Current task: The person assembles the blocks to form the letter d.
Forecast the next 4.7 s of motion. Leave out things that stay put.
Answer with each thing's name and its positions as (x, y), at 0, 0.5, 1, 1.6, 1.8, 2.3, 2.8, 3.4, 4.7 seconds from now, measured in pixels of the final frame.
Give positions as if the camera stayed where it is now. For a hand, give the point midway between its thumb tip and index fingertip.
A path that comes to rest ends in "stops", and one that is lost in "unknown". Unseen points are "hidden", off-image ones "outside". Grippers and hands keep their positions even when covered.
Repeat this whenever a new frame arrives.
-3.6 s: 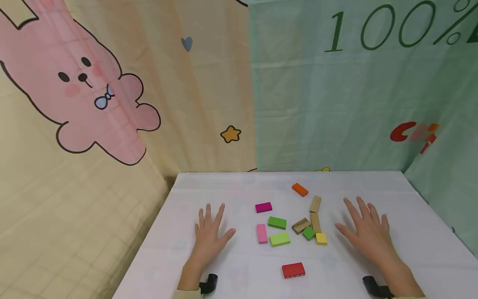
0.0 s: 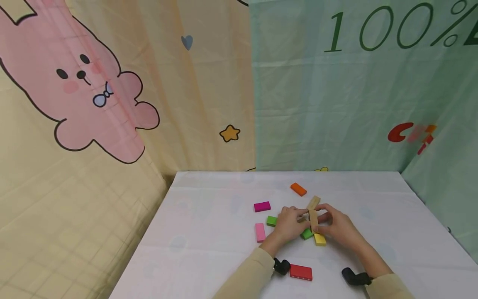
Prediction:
tan wooden block: (314, 218) (315, 220) (313, 219) (305, 233) (304, 236) (302, 243) (302, 243) (303, 245) (303, 247)
left hand: (310, 218) (313, 216) (311, 215) (305, 229) (304, 231) (301, 237) (301, 242) (301, 246) (301, 248)
right hand: (312, 220) (316, 216) (313, 215) (304, 227) (302, 230) (299, 235) (299, 237) (300, 238) (314, 208)

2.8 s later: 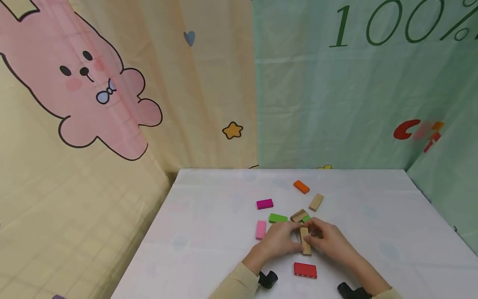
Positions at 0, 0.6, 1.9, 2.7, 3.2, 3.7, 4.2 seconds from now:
right hand: (302, 235) (303, 236) (318, 206) (318, 200) (315, 202) (315, 200) (320, 198)

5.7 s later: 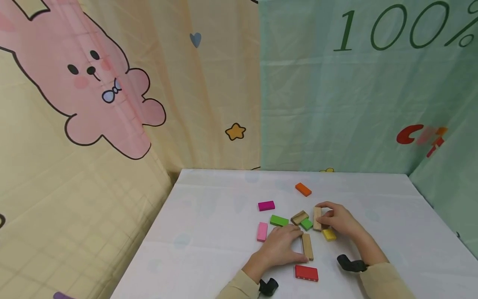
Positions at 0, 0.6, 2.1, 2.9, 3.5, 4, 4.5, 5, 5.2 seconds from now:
pale wooden block: (317, 218) (312, 219) (305, 222) stops
small green square block: (306, 223) (302, 223) (294, 219) stops
right hand: (316, 215) (311, 215) (304, 220) (302, 221) (303, 221) (303, 218) (308, 199) (308, 185) (306, 185)

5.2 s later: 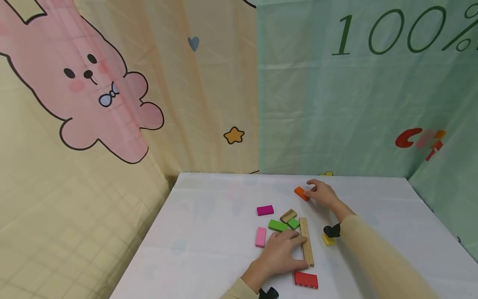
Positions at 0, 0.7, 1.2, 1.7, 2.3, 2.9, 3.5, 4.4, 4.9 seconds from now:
orange block: (302, 194) (302, 194) (301, 193) (300, 193) (300, 195) (302, 195) (303, 198) (304, 205) (303, 208)
right hand: (305, 189) (301, 190) (300, 192) (298, 192) (296, 193) (300, 192) (301, 193) (303, 202) (303, 205)

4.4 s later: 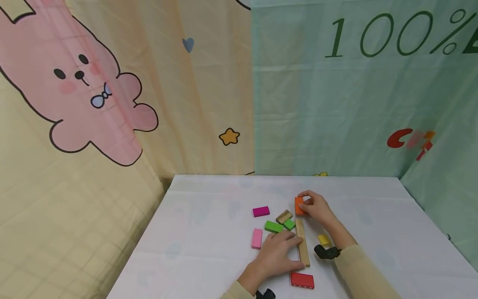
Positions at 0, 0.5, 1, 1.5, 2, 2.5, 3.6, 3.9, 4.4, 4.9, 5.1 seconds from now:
right hand: (299, 203) (298, 206) (297, 206) (297, 207) (297, 209) (297, 209) (299, 205) (292, 203) (288, 214) (286, 217) (286, 218)

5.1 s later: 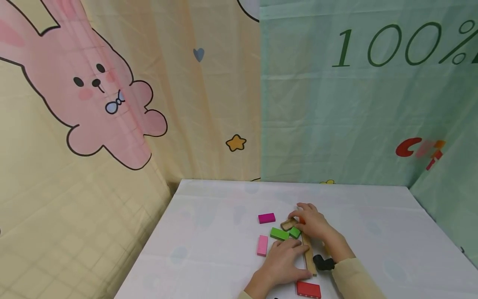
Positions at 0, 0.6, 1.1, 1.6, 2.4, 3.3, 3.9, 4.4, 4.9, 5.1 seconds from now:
brown-edged wooden block: (289, 224) (289, 223) (290, 224) (287, 223) (292, 216) (299, 206) (301, 201) stops
right hand: (291, 225) (293, 224) (293, 225) (290, 221) (291, 211) (297, 199) (299, 193) (301, 192) (299, 196) (298, 197)

